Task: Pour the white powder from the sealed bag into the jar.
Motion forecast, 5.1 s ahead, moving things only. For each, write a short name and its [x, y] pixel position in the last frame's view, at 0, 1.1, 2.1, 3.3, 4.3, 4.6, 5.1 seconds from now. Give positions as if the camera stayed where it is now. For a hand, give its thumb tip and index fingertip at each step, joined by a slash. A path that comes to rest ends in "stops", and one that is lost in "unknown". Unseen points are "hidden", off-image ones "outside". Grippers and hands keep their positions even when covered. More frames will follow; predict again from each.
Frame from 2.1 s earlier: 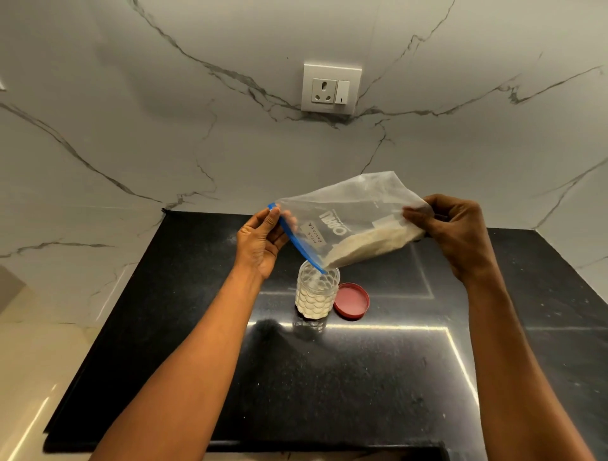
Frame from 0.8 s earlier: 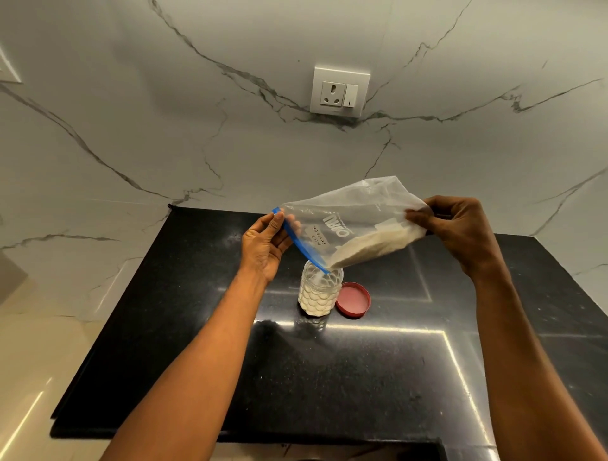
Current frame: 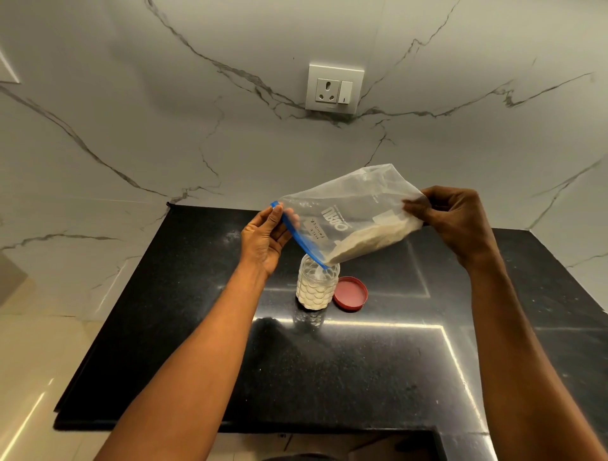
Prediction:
right hand: [408, 205]/[406, 199] [408, 203]/[408, 196] [409, 200]/[409, 190] stops

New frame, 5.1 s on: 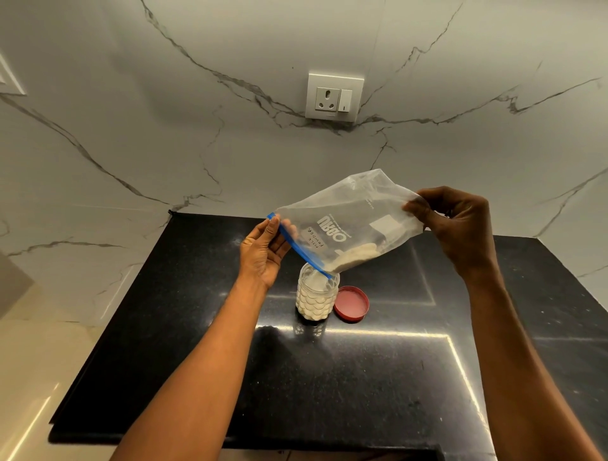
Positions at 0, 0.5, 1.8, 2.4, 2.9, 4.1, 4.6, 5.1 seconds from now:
clear plastic zip bag with blue seal: [346, 221] [346, 217] [345, 220] [342, 217] [342, 218] [339, 220] [333, 221] [331, 221]
left hand: [277, 223]/[279, 218] [279, 221]/[280, 216] [277, 222]/[279, 217] [274, 222]/[276, 217] [273, 222]/[275, 216] [282, 233]/[285, 225] [279, 235]/[282, 227] [276, 236]/[279, 228]
right hand: [409, 206]/[409, 197] [408, 201]/[410, 190] [404, 201]/[405, 193] [402, 200]/[402, 192] [400, 199]/[400, 190] [397, 203]/[395, 195] [390, 203]/[388, 195] [388, 201]/[386, 194]

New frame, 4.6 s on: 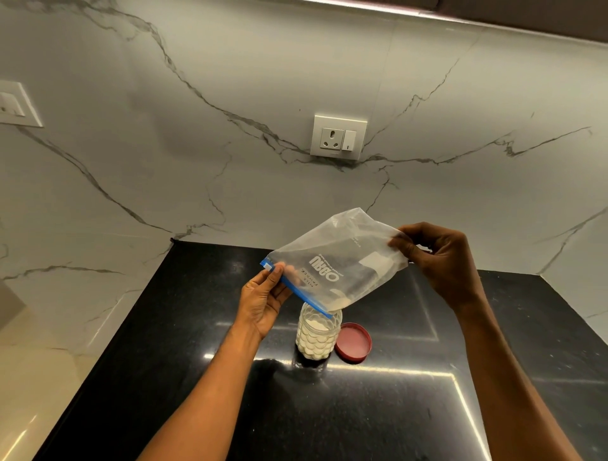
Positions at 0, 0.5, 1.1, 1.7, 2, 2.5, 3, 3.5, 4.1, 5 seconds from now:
clear plastic zip bag with blue seal: [337, 259] [335, 260] [330, 267] [329, 271] [329, 277] [323, 271] [318, 267] [323, 266] [314, 268] [315, 259]
left hand: [282, 271]/[285, 263] [279, 272]/[282, 263] [273, 278]/[277, 269] [275, 275]/[278, 266] [276, 278]/[280, 269] [273, 280]/[277, 271] [274, 283]/[276, 275] stops
right hand: [395, 244]/[392, 236] [392, 242]/[391, 235] [365, 286]/[372, 251] [354, 284]/[359, 275] [355, 284]/[361, 273] [352, 278]/[354, 269] [347, 278]/[351, 264] [354, 278]/[358, 262] [342, 278]/[350, 257] [330, 300]/[332, 291]

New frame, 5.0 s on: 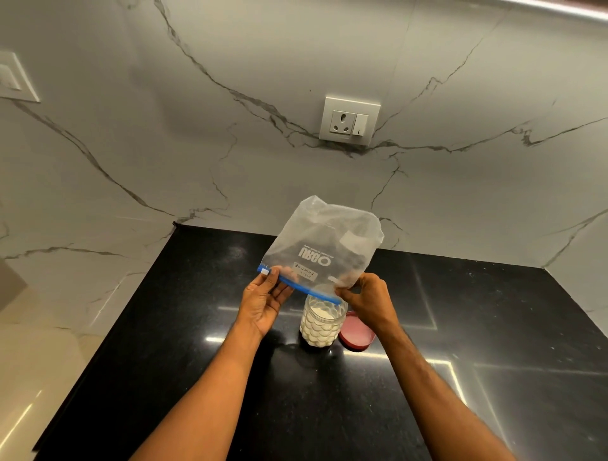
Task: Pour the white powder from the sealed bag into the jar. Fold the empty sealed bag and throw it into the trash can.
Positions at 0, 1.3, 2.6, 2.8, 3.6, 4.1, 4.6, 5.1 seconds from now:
clear plastic zip bag with blue seal: [322, 247] [345, 246] [328, 255] [333, 251] [341, 219] [327, 237] [330, 231] [336, 226]
left hand: [278, 272]/[282, 265] [355, 208]/[357, 203] [339, 192]/[339, 190] [318, 189]/[317, 190] [307, 194]/[310, 180] [317, 242]/[316, 242] [305, 226]/[304, 222] [287, 201]/[288, 198]
right hand: [336, 289]/[339, 280] [404, 211]/[406, 194] [373, 184]/[372, 185] [390, 183]/[387, 185] [420, 173]/[415, 170] [345, 262]/[342, 248] [356, 254]/[352, 228] [399, 249]/[373, 231]

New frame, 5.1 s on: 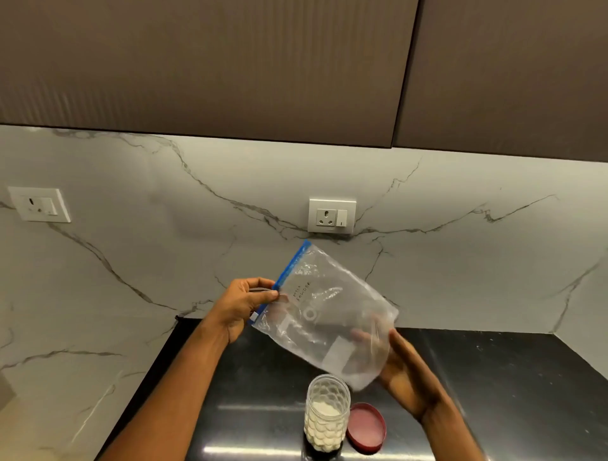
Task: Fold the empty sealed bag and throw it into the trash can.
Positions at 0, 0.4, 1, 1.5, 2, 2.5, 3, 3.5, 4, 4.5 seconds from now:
clear plastic zip bag with blue seal: [326, 317] [313, 318] [326, 333] [325, 333] [325, 355] [325, 342] [315, 348] [315, 338] [337, 339] [349, 341]
left hand: [279, 296]/[280, 292] [274, 308]/[276, 299] [270, 319]/[272, 318] [265, 318]/[269, 325] [289, 316]/[290, 301] [315, 339]/[294, 299] [313, 350]/[306, 328] [317, 343]/[311, 330] [327, 352]/[331, 335] [330, 335]/[333, 313]
right hand: [383, 337]/[361, 318] [361, 326]/[351, 330] [385, 314]/[377, 317] [397, 334]/[377, 337] [341, 332]/[333, 309] [320, 315]/[316, 307] [324, 345]/[321, 327] [334, 336]/[326, 329] [356, 331]/[335, 328] [359, 333]/[344, 331]

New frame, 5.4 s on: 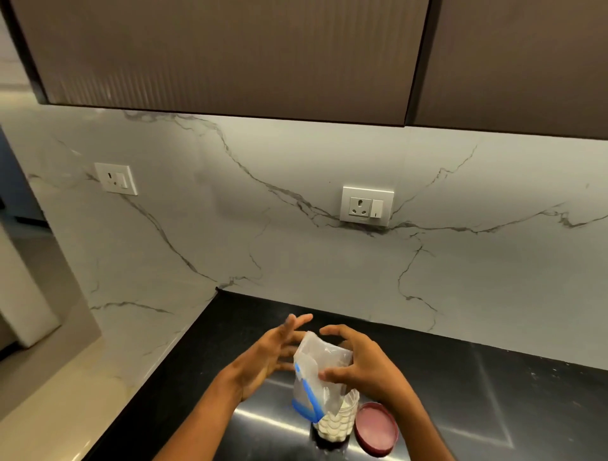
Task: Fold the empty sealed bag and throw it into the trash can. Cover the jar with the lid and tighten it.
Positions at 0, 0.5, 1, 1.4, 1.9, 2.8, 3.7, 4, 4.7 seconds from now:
clear plastic zip bag with blue seal: [320, 375] [265, 378] [183, 343] [95, 341] [115, 405] [151, 445] [117, 418] hidden hidden
left hand: [302, 321]/[314, 312] [269, 396]/[275, 351] [199, 351]/[204, 345] [115, 346]/[123, 352] [119, 408]/[113, 421] [144, 433]/[150, 457] [110, 363]/[112, 365] [109, 330]/[112, 328] [271, 334]/[273, 323]
right hand: [317, 376]/[318, 330] [282, 365]/[277, 345] [197, 329]/[209, 319] [110, 347]/[117, 335] [120, 408]/[129, 399] [157, 432]/[172, 427] [121, 364]/[122, 365] [123, 318]/[121, 319] [288, 299]/[288, 293]

